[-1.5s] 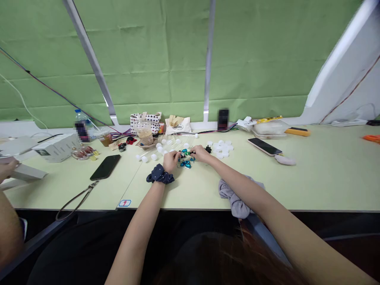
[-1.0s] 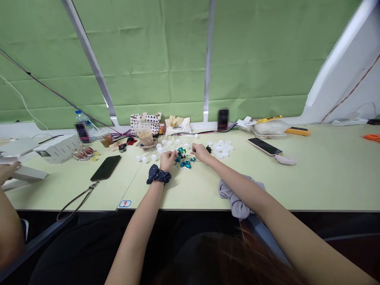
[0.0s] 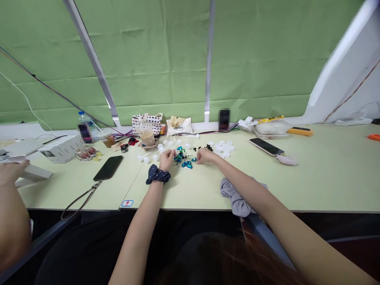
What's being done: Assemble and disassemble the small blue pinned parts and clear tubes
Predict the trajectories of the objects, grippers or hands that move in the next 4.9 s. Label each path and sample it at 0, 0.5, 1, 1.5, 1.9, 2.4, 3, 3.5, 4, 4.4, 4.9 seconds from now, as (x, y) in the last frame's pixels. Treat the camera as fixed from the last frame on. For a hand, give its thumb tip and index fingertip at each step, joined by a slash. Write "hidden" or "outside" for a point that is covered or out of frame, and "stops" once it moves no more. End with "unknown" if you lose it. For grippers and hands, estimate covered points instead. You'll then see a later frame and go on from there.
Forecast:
left hand: (175, 150)/(177, 156) (177, 150)/(177, 156) (179, 151)/(179, 156) (180, 151)/(182, 154) (178, 148)/(179, 148) (177, 149)/(178, 150) stops
right hand: (199, 164)/(199, 162) (200, 157)/(198, 157) (187, 148)/(191, 153) (184, 156)/(188, 156) (185, 156)/(187, 154) (189, 147)/(191, 148) (187, 148)/(191, 149) (185, 149)/(191, 151) (187, 150)/(191, 153) (187, 152)/(190, 154) (186, 152)/(186, 155)

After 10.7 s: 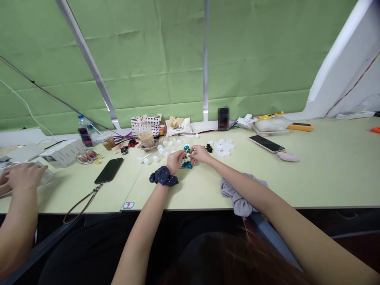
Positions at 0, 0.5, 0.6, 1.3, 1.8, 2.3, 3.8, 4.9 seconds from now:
right hand: (187, 157)/(190, 154) (187, 158)/(189, 156) (186, 160)/(188, 157) (185, 160)/(187, 159) (184, 159)/(189, 158) (188, 158)/(187, 160) (185, 159)/(188, 157) (196, 157)/(196, 156)

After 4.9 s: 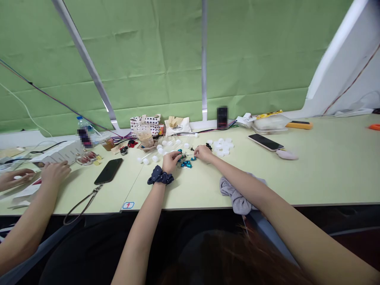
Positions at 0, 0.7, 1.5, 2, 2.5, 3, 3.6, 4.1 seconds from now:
left hand: (182, 155)/(182, 153) (187, 159)/(189, 155) (179, 151)/(173, 147) (178, 152)/(175, 150) (178, 151)/(175, 147) (179, 154)/(180, 149) (180, 155)/(182, 150) (182, 158)/(184, 153)
right hand: (195, 156)/(195, 156) (191, 150)/(186, 149) (184, 152)/(184, 151) (183, 155)/(181, 153) (186, 150)/(186, 152) (182, 153)/(186, 153) (183, 155)/(185, 156) (185, 156)/(186, 157)

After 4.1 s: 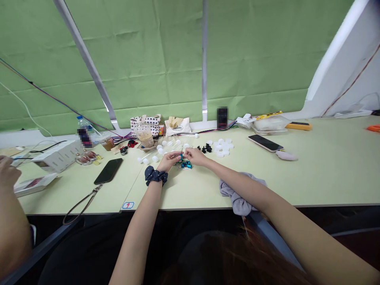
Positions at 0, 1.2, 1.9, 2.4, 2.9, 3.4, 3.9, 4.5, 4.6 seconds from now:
right hand: (185, 156)/(186, 157) (186, 158)/(186, 157) (187, 158)/(188, 158) (187, 157)/(185, 157) (187, 159)/(185, 156) (189, 157)/(187, 155) (191, 157)/(189, 156) (194, 160)/(192, 157) (194, 158)/(191, 155)

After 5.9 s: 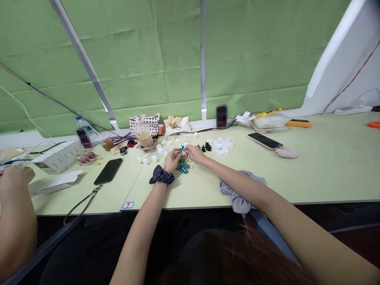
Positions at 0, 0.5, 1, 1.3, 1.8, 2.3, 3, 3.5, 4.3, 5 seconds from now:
left hand: (184, 154)/(182, 151) (182, 155)/(183, 152) (182, 155)/(184, 153) (182, 155)/(184, 153) (183, 155)/(185, 153) (182, 155)/(184, 153) (183, 155)/(185, 153) (182, 155)/(184, 153) (179, 156)/(181, 152) (185, 161)/(184, 160)
right hand: (186, 151)/(183, 152) (185, 153)/(184, 156) (187, 154)/(186, 158) (188, 152)/(187, 155) (185, 155)/(188, 155) (184, 155)/(187, 156) (185, 156)/(190, 156) (185, 155)/(186, 157) (192, 156)/(193, 157) (186, 155)/(189, 157)

